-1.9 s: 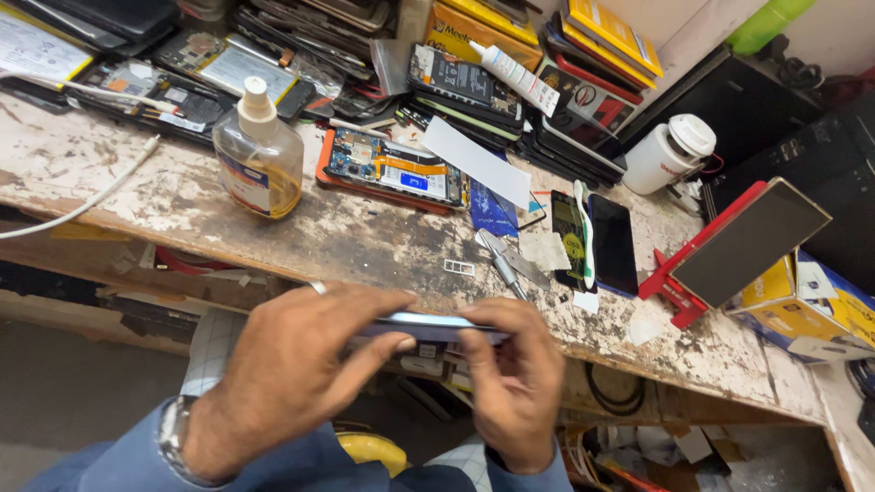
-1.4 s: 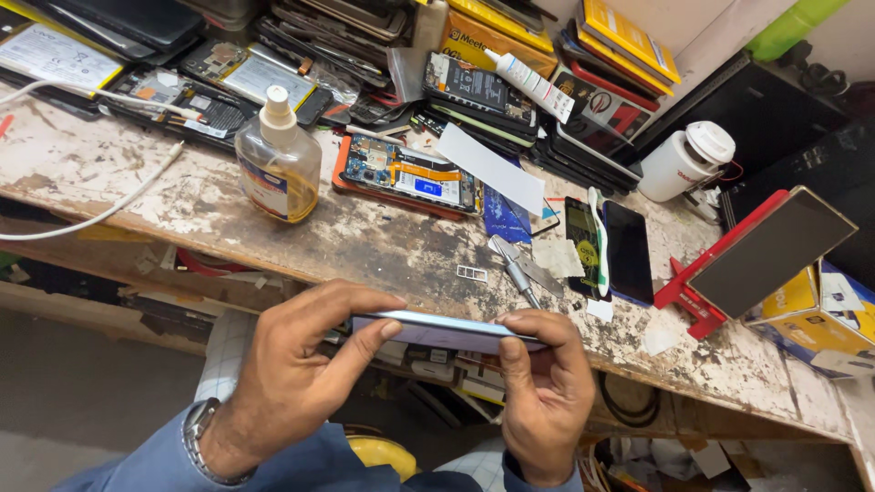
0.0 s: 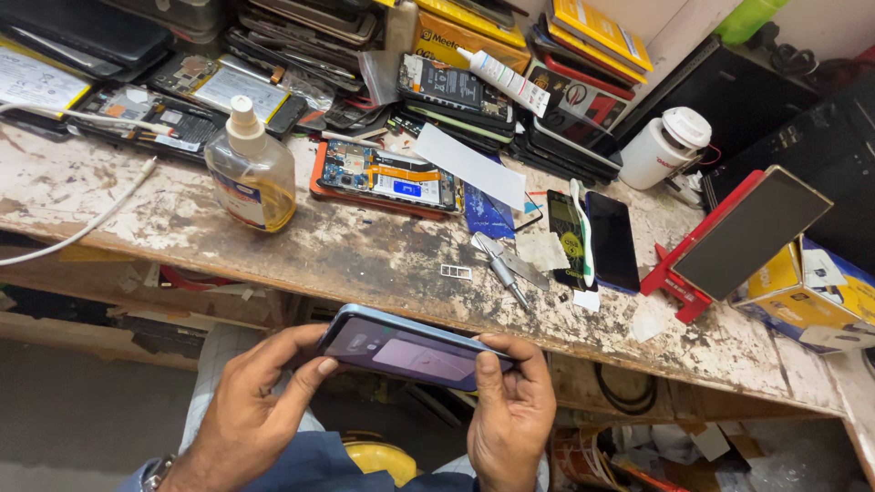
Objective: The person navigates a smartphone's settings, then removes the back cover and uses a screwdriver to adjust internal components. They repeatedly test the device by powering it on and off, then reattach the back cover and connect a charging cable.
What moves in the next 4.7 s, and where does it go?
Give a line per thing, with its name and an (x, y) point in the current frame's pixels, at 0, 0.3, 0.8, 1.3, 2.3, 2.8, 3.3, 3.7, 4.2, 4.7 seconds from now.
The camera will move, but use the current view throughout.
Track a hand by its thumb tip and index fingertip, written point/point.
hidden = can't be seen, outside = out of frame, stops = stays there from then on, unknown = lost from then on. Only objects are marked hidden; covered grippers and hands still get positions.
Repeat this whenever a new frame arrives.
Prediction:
light blue smartphone: (414, 350) (412, 354) (345, 345) (323, 310) (365, 356) (360, 361) (362, 354) (355, 317) (309, 298) (271, 318)
small SIM card tray: (455, 272) (455, 272) (455, 272) (455, 272) (455, 272) (455, 272) (455, 272) (455, 272) (455, 272) (440, 256)
left hand: (324, 365)/(331, 335) (325, 376)/(329, 351) (366, 370)/(376, 336) (341, 343)/(346, 300) (339, 362)/(348, 336) (344, 369)/(354, 344) (328, 357)/(335, 336) (260, 286)/(286, 260) (216, 308)/(283, 247) (176, 253)/(304, 260)
right hand: (485, 360)/(492, 342) (476, 349)/(480, 332) (435, 343)/(478, 293) (400, 377)/(423, 363) (411, 371)/(422, 342) (395, 368)/(403, 345) (421, 367)/(428, 348) (427, 330)/(427, 314) (395, 331)/(384, 322) (448, 255)/(452, 244)

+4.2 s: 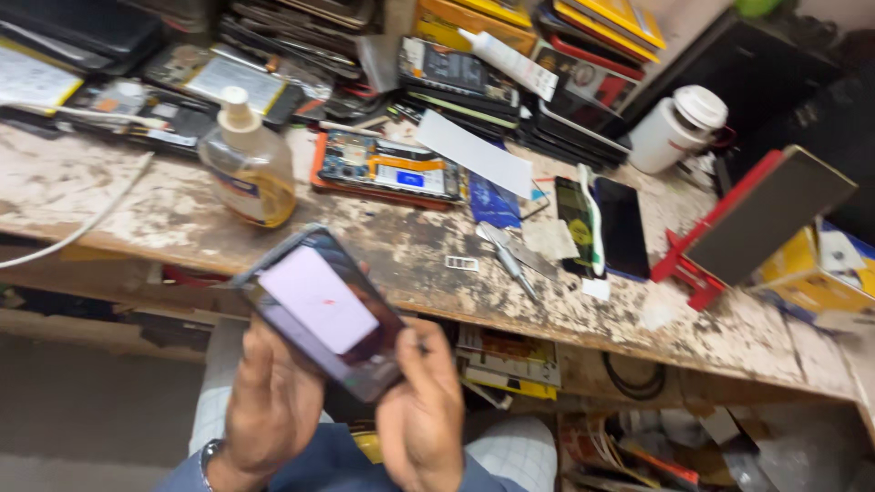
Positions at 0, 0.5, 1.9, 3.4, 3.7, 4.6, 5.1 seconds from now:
light blue smartphone: (325, 309) (290, 331) (361, 393) outside outside outside outside
white charging cable: (90, 223) (90, 223) (90, 223) outside outside outside outside
left hand: (237, 327)/(299, 260) (194, 270)/(320, 272) (358, 423)/(391, 357) outside outside outside outside
right hand: (410, 338)/(399, 328) (460, 260)/(464, 248) (391, 376)/(381, 368) (28, 239)/(25, 225) outside outside outside

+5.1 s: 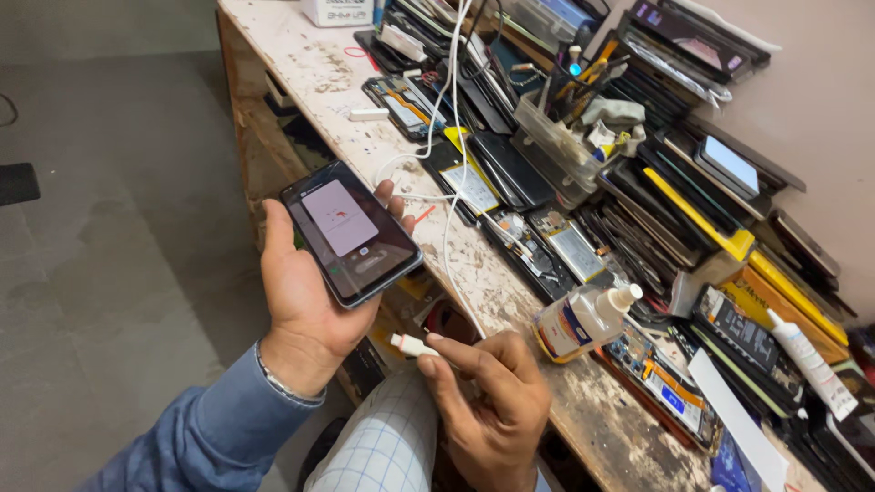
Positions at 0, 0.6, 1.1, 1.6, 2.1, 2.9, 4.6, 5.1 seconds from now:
light blue smartphone: (350, 232) (371, 244) (375, 241) (426, 169) (500, 198) (553, 199) hidden (691, 353)
white charging cable: (458, 294) (484, 290) (477, 300) (472, 297) (493, 318) (524, 332) hidden hidden
left hand: (264, 202)/(355, 179) (292, 219)/(372, 191) (299, 223)/(382, 205) (381, 128)/(443, 133) (461, 145)/(495, 153) (512, 144)/(561, 173) unknown
right hand: (426, 359)/(442, 334) (439, 327)/(450, 316) (437, 336)/(443, 331) (467, 386)/(504, 354) (506, 406)/(524, 386) (500, 401)/(516, 384) outside outside

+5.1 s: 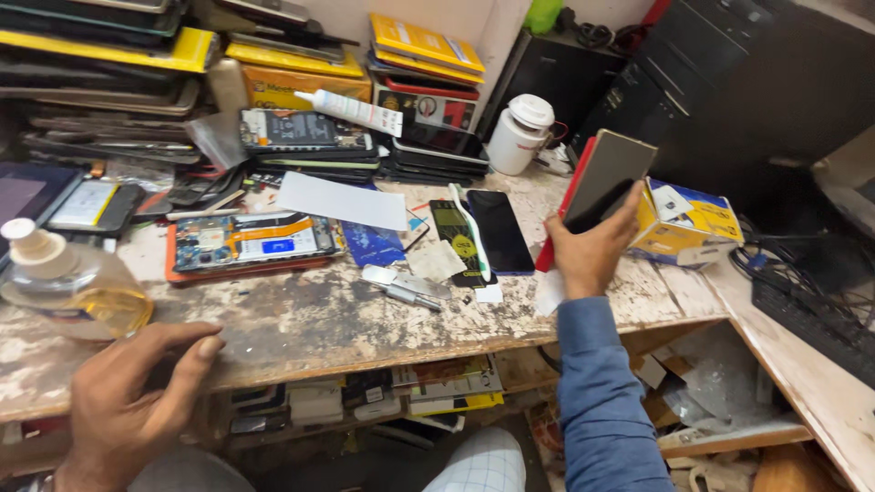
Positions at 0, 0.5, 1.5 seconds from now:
black-screened phone with red stand: (596, 189) (466, 225) (317, 243)
left hand: (208, 342)/(206, 327) (218, 339)/(213, 322) (266, 356)/(251, 309)
right hand: (551, 218)/(645, 185) (415, 294)/(522, 204) (321, 276)/(369, 219)

